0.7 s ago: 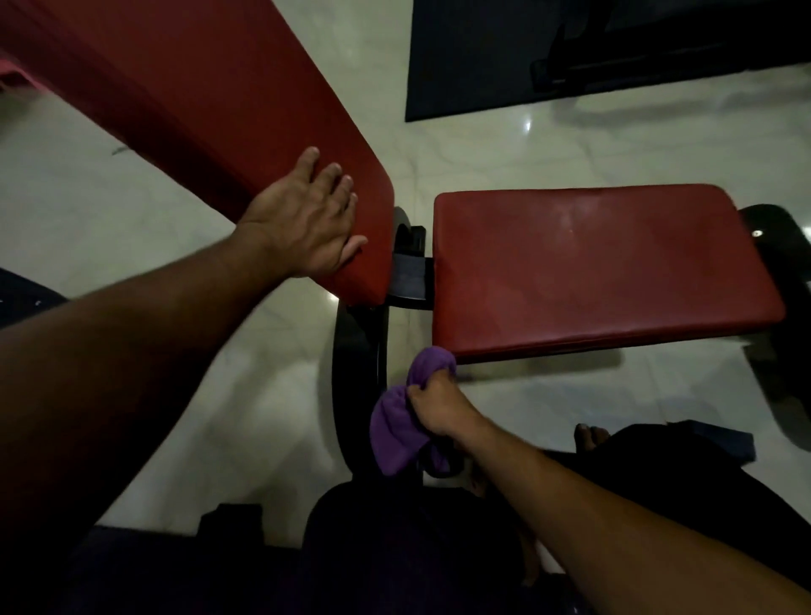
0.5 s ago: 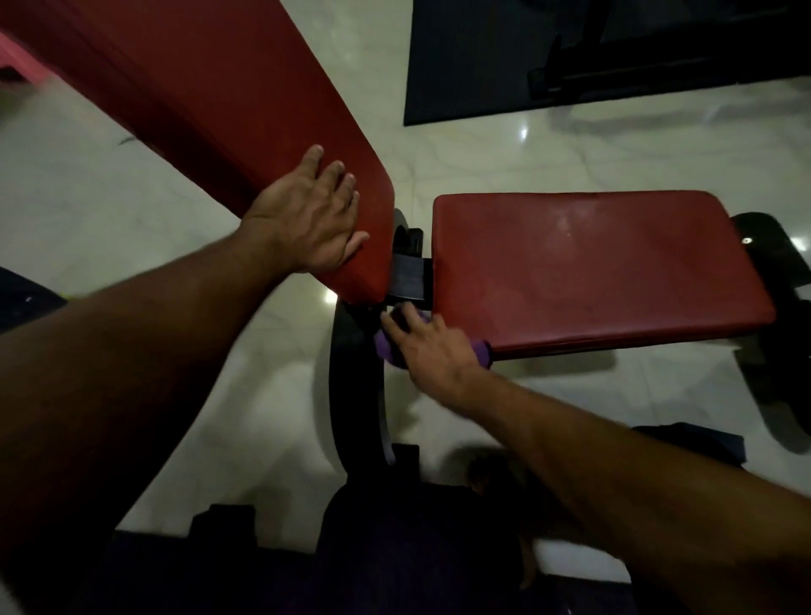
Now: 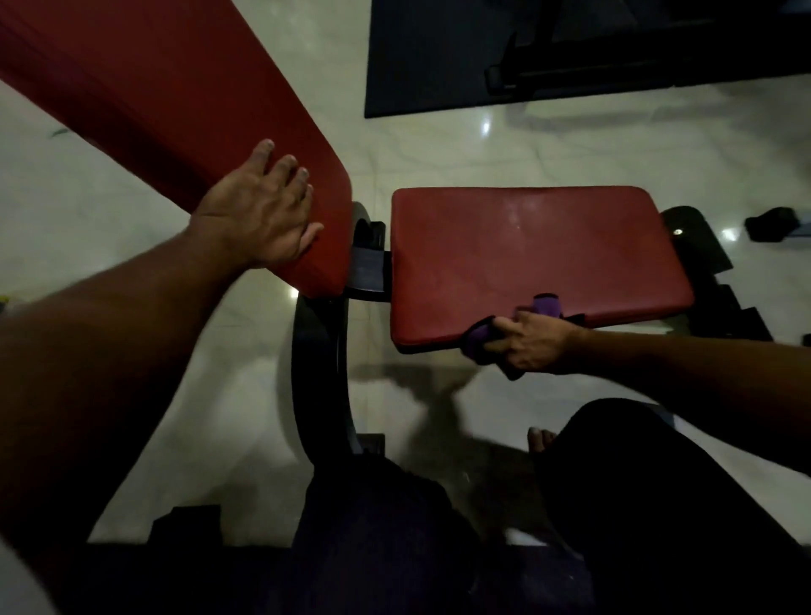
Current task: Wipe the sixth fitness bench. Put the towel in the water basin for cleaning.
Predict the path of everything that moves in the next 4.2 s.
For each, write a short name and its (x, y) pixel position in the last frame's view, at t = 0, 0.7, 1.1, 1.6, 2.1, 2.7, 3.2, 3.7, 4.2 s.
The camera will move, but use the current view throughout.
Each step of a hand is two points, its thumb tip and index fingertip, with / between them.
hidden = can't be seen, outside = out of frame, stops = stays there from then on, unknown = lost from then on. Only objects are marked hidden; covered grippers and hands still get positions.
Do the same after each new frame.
purple towel: (488, 339) (714, 301) outside hidden hidden hidden outside outside outside
left hand: (326, 228)/(317, 179) (496, 245)/(472, 229) outside unknown
right hand: (518, 356)/(524, 356) (694, 284)/(674, 244) unknown

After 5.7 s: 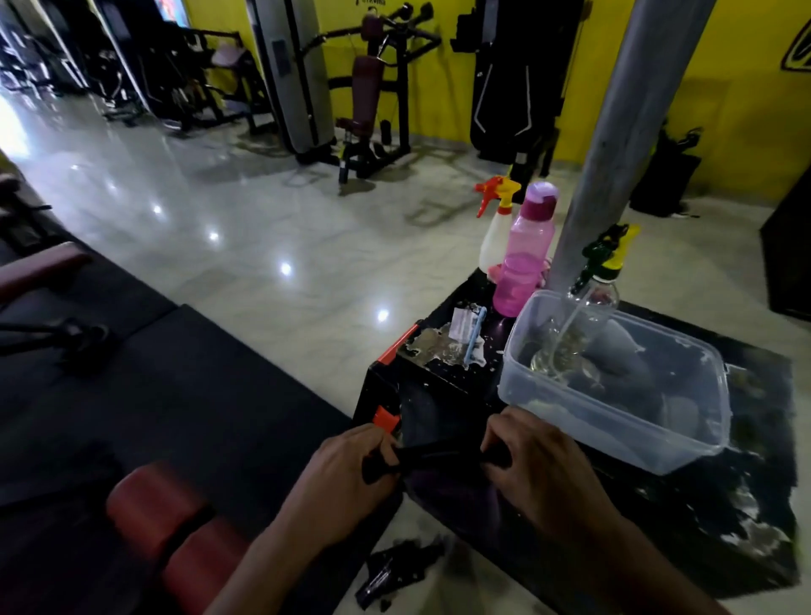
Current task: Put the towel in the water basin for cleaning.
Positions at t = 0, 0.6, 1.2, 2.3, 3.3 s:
purple towel: (444, 476) (471, 527) (444, 475) (475, 506) (656, 387)
left hand: (393, 475)/(396, 468) (381, 493)/(383, 466) (404, 484)/(413, 463) (386, 488)/(437, 469) (613, 386)/(603, 369)
right hand: (473, 468)/(485, 455) (493, 458)/(501, 435) (464, 416)/(445, 416) (504, 443)/(480, 450) (629, 347)/(625, 330)

